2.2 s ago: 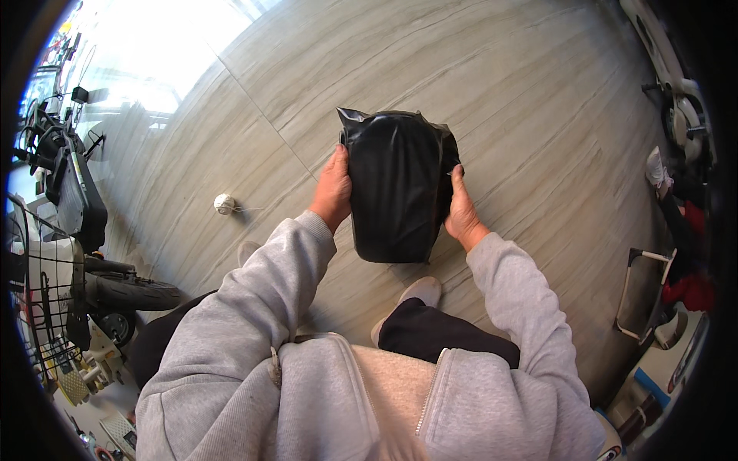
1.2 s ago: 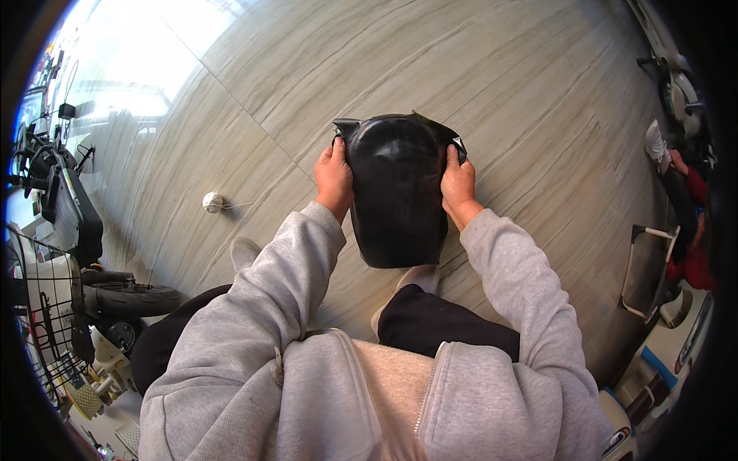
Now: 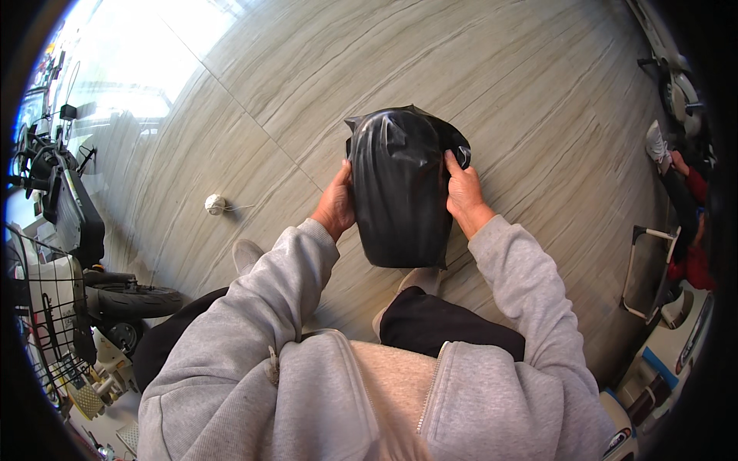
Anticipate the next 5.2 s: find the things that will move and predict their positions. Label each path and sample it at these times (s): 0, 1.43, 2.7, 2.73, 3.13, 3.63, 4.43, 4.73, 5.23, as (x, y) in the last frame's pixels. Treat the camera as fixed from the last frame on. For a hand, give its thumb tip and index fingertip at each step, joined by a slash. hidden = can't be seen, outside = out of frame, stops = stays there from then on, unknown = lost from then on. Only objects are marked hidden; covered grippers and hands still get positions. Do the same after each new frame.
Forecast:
seat cushion with black vinyl cover: (400, 186) (402, 184) (396, 194) (395, 194) (394, 197) (397, 207) (408, 202) (407, 192) (421, 226)
left hand: (345, 157)/(373, 161) (352, 147)/(365, 157) (378, 167)/(372, 158) (379, 167)/(371, 160) (382, 169)/(374, 163) (376, 168)/(378, 170) (386, 161)/(385, 170) (385, 160)/(376, 168) (379, 157)/(364, 132)
right hand: (447, 149)/(437, 152) (451, 142)/(438, 148) (465, 126)/(456, 142) (463, 129)/(456, 145) (462, 129)/(466, 149) (461, 129)/(441, 134) (470, 142)/(450, 136) (462, 136)/(435, 140) (430, 175)/(418, 177)

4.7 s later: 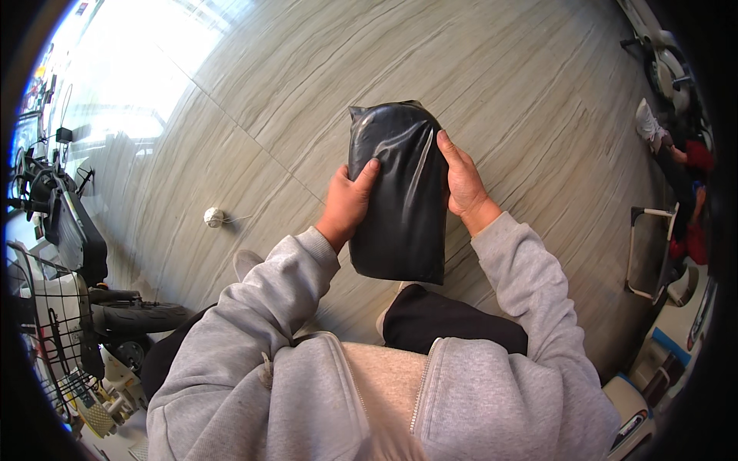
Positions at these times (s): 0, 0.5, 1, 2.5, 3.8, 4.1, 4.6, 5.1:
seat cushion with black vinyl cover: (399, 191) (414, 223) (400, 251) (402, 257) (389, 251) (389, 254) (398, 259) (397, 257)
left hand: (374, 161)/(367, 171) (368, 159)/(352, 136) (372, 183)/(361, 197) (386, 217)/(379, 198) (372, 196)/(352, 200) (372, 196)/(355, 203) (380, 207)/(363, 206) (381, 200)/(362, 203)
right hand: (447, 132)/(421, 139) (419, 172)/(408, 176) (403, 202)/(402, 222) (386, 211)/(377, 223) (401, 214)/(398, 217) (399, 211)/(399, 215) (394, 241)/(387, 247) (402, 231)/(391, 234)

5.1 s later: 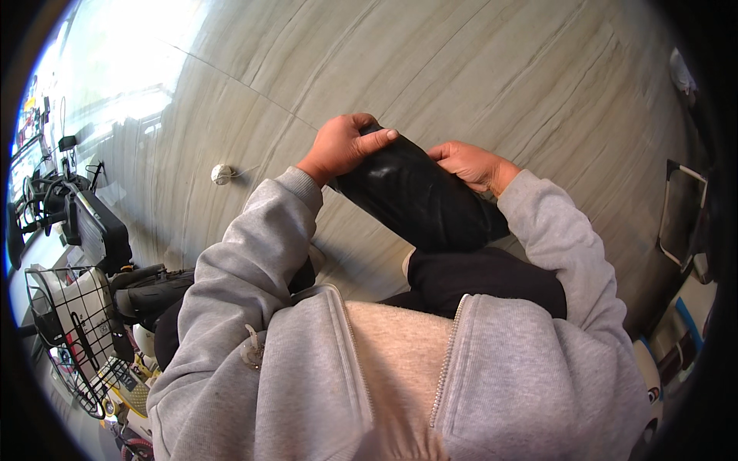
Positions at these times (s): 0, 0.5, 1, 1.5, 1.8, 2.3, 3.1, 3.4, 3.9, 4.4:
seat cushion with black vinyl cover: (417, 195) (413, 197) (421, 207) (418, 133) (393, 80) (387, 63) (380, 45) (378, 54) (364, 50) hidden
left hand: (394, 132)/(374, 137) (385, 123)/(376, 146) (414, 166)/(403, 163) (376, 121)/(377, 128) (340, 86)/(363, 94) (340, 79)/(362, 84) (350, 57)/(350, 68) (335, 65)/(352, 75) (324, 65)/(337, 72) unknown
right hand: (422, 165)/(409, 170) (400, 172)/(413, 163) (402, 185)/(412, 171) (468, 49)/(472, 29) (469, 74)/(449, 89) (436, 66)/(418, 84) (449, 53)/(446, 71) (445, 50)/(439, 70) (416, 52)/(412, 75) unknown

